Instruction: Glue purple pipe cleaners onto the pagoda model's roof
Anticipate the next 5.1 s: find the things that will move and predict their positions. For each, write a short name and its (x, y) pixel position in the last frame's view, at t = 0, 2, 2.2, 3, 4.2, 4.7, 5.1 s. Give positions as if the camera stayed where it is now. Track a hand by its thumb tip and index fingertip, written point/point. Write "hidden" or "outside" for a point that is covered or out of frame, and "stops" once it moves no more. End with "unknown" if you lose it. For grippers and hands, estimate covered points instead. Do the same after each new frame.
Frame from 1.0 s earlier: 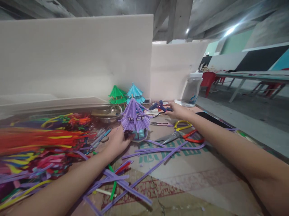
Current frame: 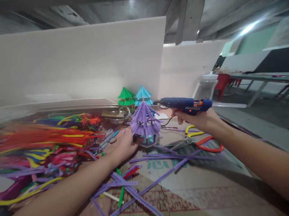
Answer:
blue hot glue gun: (186, 106) (175, 117) (175, 117) (176, 117) (175, 120) stops
left hand: (142, 137)/(140, 136) (141, 138)/(139, 129) (141, 138)/(139, 130) stops
right hand: (173, 112)/(173, 112) (167, 122)/(175, 121) (167, 122)/(175, 121) (166, 122)/(174, 121) (166, 127)/(172, 125) (166, 129)/(173, 127) (167, 128)/(171, 125)

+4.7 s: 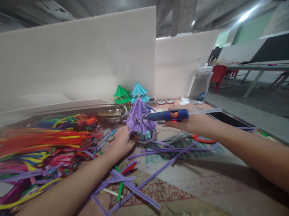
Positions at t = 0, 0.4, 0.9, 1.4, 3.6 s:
right hand: (161, 124)/(168, 122) (162, 123)/(166, 120) (162, 123)/(166, 117) (162, 123)/(165, 115) (163, 123)/(168, 115)

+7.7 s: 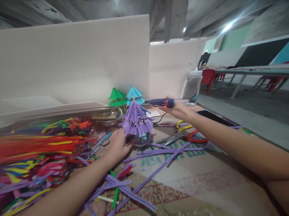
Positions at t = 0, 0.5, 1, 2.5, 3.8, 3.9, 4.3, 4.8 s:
blue hot glue gun: (161, 103) (157, 106) stops
short purple pipe cleaner: (158, 146) (158, 146) (158, 146) (149, 143) (147, 146) stops
left hand: (135, 138)/(133, 133) (135, 137)/(134, 134) (135, 137)/(133, 133) (143, 148)/(144, 149) (142, 148)/(140, 152) (142, 147)/(140, 151) (141, 146)/(138, 151) (139, 144)/(137, 149)
right hand: (158, 106)/(161, 104) (158, 110)/(159, 108) (158, 129)/(161, 130) (151, 140)/(153, 139) (150, 147)/(153, 148) (151, 148)/(152, 149) (152, 146)/(151, 148) (153, 147)/(155, 149)

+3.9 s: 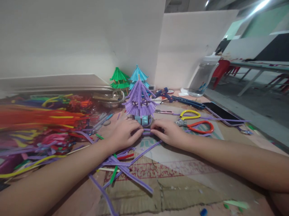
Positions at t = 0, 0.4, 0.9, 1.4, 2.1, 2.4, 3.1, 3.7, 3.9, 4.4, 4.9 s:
left hand: (143, 130)/(140, 134) (142, 129)/(138, 133) (140, 126)/(137, 132) (139, 124)/(137, 128) (139, 123)/(136, 129) (139, 124)/(136, 130) (140, 126)/(138, 130) (140, 125)/(138, 130) (139, 124)/(137, 130) (139, 125)/(139, 129) (141, 125)/(141, 129)
right hand: (151, 131)/(152, 133) (152, 130)/(151, 132) (153, 131)/(155, 134) (153, 133)/(155, 136) (154, 129)/(151, 128) (153, 129)/(153, 130) (149, 133)/(146, 130) (150, 133)/(152, 133) (158, 124)/(160, 126) (165, 111)/(170, 115) (152, 132)/(153, 133)

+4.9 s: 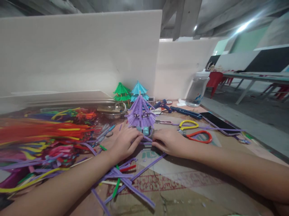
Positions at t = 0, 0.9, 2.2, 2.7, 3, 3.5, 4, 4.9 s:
short purple pipe cleaner: (147, 139) (149, 110) (147, 113) (146, 113) (146, 113) (146, 114) (146, 114) (148, 110)
left hand: (142, 136)/(142, 140) (133, 133)/(134, 128) (137, 134)/(137, 128) (137, 134)/(137, 127) (138, 134)/(137, 127) (138, 134)/(137, 126) (138, 133)/(138, 124) (138, 133)/(137, 127)
right hand: (152, 143)/(154, 144) (151, 114)/(156, 119) (149, 115)/(154, 121) (148, 115)/(154, 120) (146, 123)/(155, 130) (147, 123)/(149, 130) (148, 124)/(149, 130) (153, 114)/(155, 117)

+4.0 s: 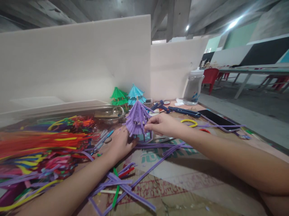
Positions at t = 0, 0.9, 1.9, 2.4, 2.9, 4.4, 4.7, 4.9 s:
purple pagoda model: (138, 121) (140, 120) (141, 121) (141, 122) (143, 127) (140, 121) stops
right hand: (145, 128)/(146, 134) (148, 117)/(151, 120) (151, 116)/(146, 116) (152, 112)/(145, 108) (149, 115)/(146, 112) (163, 124)/(160, 120) (161, 118)/(163, 120) (164, 106)/(163, 108)

